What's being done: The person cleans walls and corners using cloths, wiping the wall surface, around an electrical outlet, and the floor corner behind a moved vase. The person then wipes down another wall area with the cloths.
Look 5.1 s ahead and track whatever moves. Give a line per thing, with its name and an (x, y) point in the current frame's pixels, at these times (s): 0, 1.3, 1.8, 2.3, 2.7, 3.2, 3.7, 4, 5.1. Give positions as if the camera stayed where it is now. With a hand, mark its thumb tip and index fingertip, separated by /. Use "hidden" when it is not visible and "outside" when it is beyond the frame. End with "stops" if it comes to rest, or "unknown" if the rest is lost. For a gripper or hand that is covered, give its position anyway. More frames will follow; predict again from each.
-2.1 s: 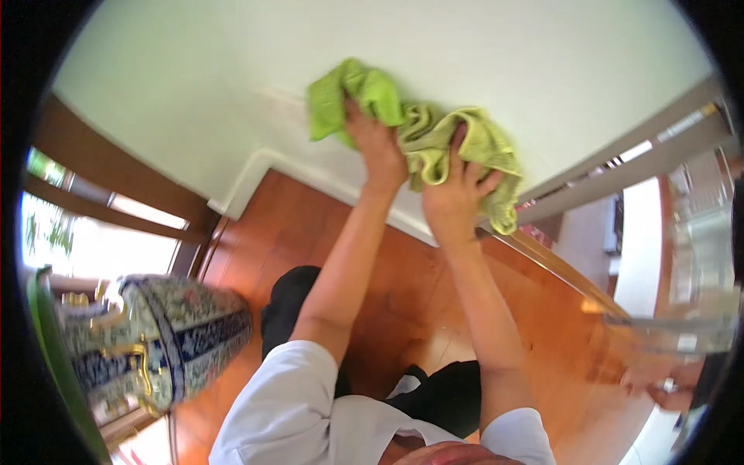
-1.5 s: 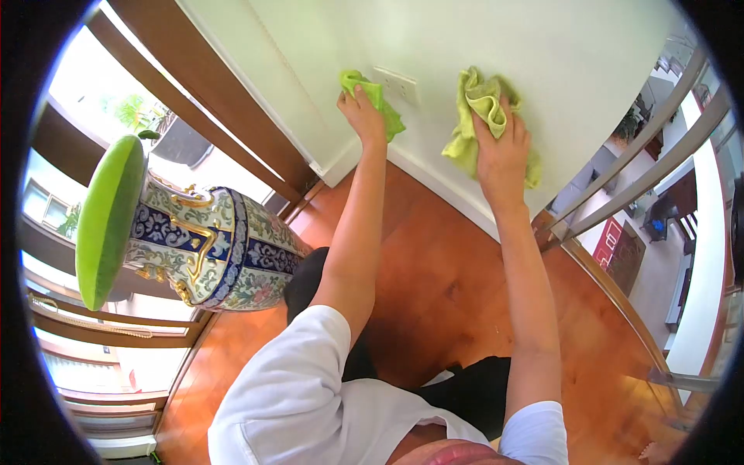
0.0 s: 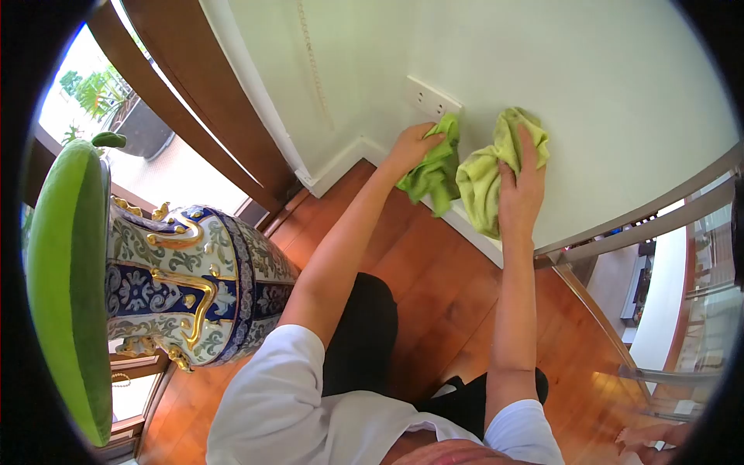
bright green cloth: (435, 166) (432, 232) stops
pale yellow-green cloth: (498, 169) (441, 138) (439, 135) (450, 152) (442, 147) (527, 236) (575, 264) (584, 226) (536, 150)
left hand: (445, 141)/(444, 138) (392, 73)/(399, 71) (396, 68)/(402, 71) (420, 80)/(411, 75) (423, 79)/(417, 74) (439, 73)/(430, 67) (574, 218)/(584, 205) (548, 143)/(559, 140) (514, 70)/(492, 60)
right hand: (503, 161)/(522, 127) (445, 112)/(450, 104) (441, 109)/(444, 102) (467, 141)/(469, 113) (459, 142)/(473, 118) (544, 202)/(533, 204) (598, 256)/(599, 237) (627, 264)/(625, 251) (590, 197)/(577, 184)

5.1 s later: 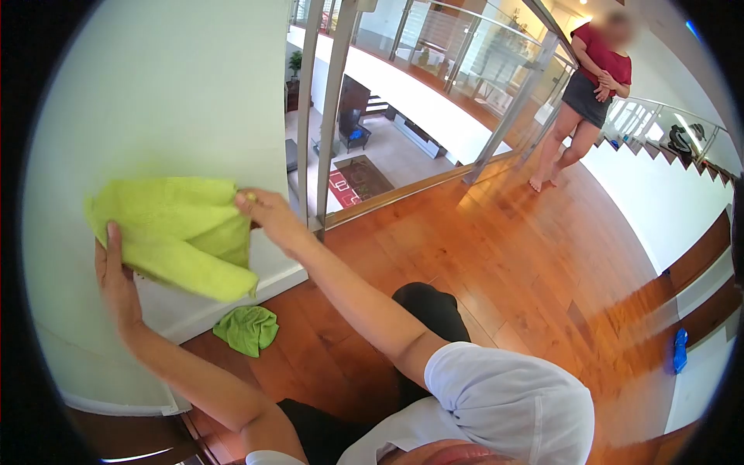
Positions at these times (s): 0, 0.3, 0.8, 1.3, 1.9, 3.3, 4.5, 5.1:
pale yellow-green cloth: (177, 232) (196, 219) (166, 258) (202, 282) (167, 229) (161, 272) (183, 268) (164, 293)
left hand: (109, 225)/(109, 221) (99, 252)/(98, 238) (96, 283)/(73, 273) (128, 301)/(124, 282) (103, 288)/(106, 286) (104, 290)/(106, 288) (110, 273)/(110, 281) (112, 271)/(108, 280)
right hand: (236, 195)/(229, 198) (259, 143)/(269, 116) (258, 173)/(242, 157) (268, 201)/(257, 179) (152, 257)/(130, 241) (139, 301)/(126, 277) (175, 280)/(153, 270) (172, 282)/(159, 267)

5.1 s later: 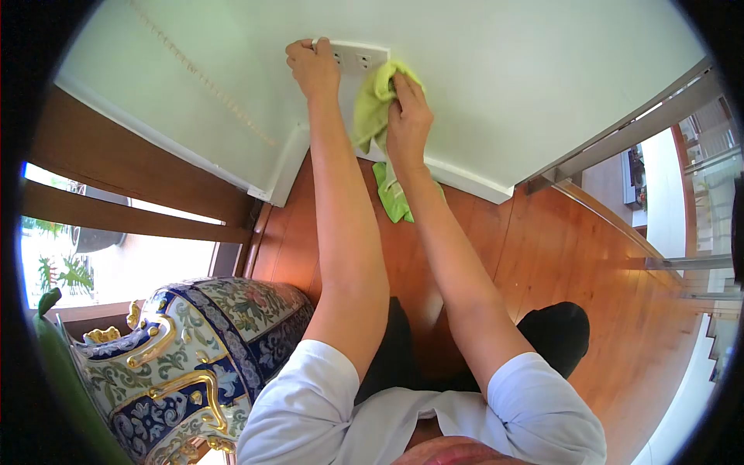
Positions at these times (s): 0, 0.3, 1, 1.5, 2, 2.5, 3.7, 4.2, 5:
pale yellow-green cloth: (380, 102) (377, 93) (404, 138) (288, 97) (314, 87) (328, 100) (380, 180) (361, 210) (404, 162)
left hand: (324, 38)/(308, 44) (322, 37)/(308, 42) (334, 64)/(321, 64) (269, 53)/(256, 63) (308, 72)/(299, 61) (332, 82)/(328, 80) (380, 138)/(393, 138) (362, 181)/(358, 176) (393, 147)/(361, 100)
right hand: (400, 100)/(397, 74) (397, 89)/(396, 61) (427, 104)/(421, 81) (346, 56)/(318, 38) (337, 62)/(312, 49) (347, 56)/(313, 54) (444, 123)/(429, 115) (412, 231)/(410, 210) (444, 145)/(419, 136)

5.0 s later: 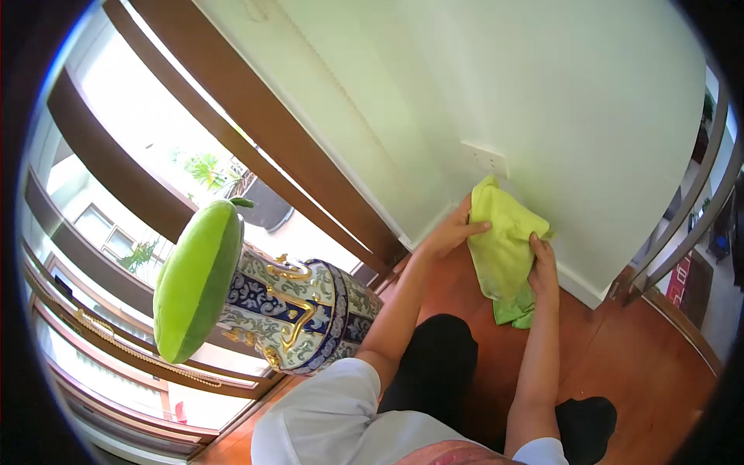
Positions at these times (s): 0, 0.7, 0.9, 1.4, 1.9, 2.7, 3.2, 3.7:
pale yellow-green cloth: (503, 238) (504, 265) (489, 280) (597, 318) (554, 326) hidden hidden hidden
left hand: (490, 222)/(481, 188) (490, 248)/(492, 237) (507, 259)/(514, 250) (523, 293)/(531, 281) (526, 304)/(524, 284) unknown
right hand: (536, 233)/(525, 225) (537, 264)/(552, 249) (505, 275)/(512, 243) (605, 291)/(608, 284) (550, 311)/(562, 300) unknown

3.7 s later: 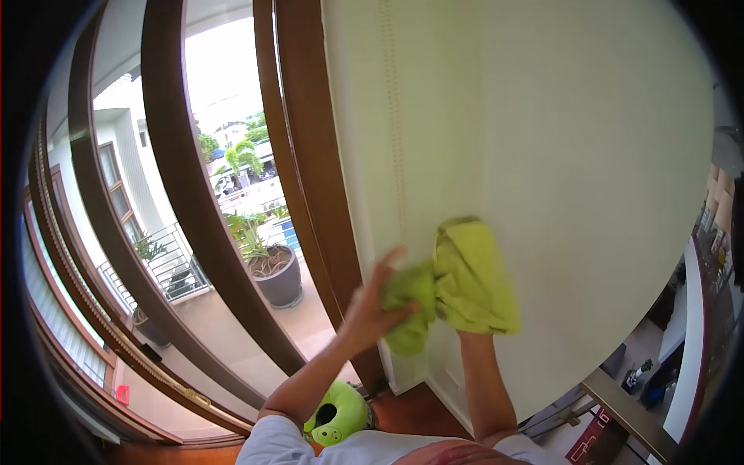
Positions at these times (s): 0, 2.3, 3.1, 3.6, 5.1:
bright green cloth: (407, 306) hidden (378, 144) (373, 255) (406, 190)
pale yellow-green cloth: (473, 279) hidden (415, 142) (431, 269) (513, 138)

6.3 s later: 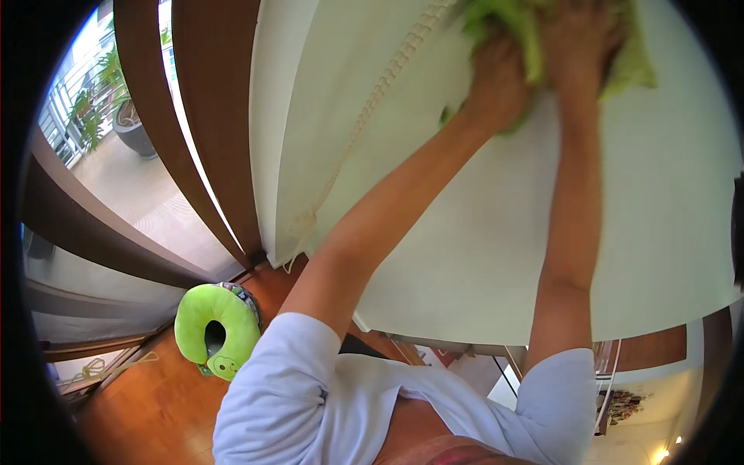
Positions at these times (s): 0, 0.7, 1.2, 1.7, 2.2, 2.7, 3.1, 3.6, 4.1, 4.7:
bright green cloth: (494, 29) (367, 238) (348, 231) (299, 299) (209, 92) (239, 169) (263, 179) (263, 191) (275, 236) (275, 229)
pale yellow-green cloth: (599, 49) (382, 198) (428, 172) (373, 241) (306, 76) (267, 151) (288, 122) (281, 190) (289, 223) (307, 220)
left hand: (516, 78)/(517, 44) (364, 209)/(363, 202) (337, 210)/(346, 211) (272, 290)/(281, 276) (248, 97)/(248, 78) (258, 165)/(260, 151) (276, 172)/(278, 169) (277, 196)/(275, 183) (277, 234)/(278, 229) (285, 213)/(281, 205)
right hand: (532, 13)/outside (366, 185)/(367, 168) (440, 164)/(445, 136) (383, 215)/(365, 203) (263, 96)/(300, 38) (253, 160)/(288, 135) (275, 144)/(303, 116) (275, 202)/(293, 187) (282, 238)/(281, 227) (296, 203)/(320, 191)

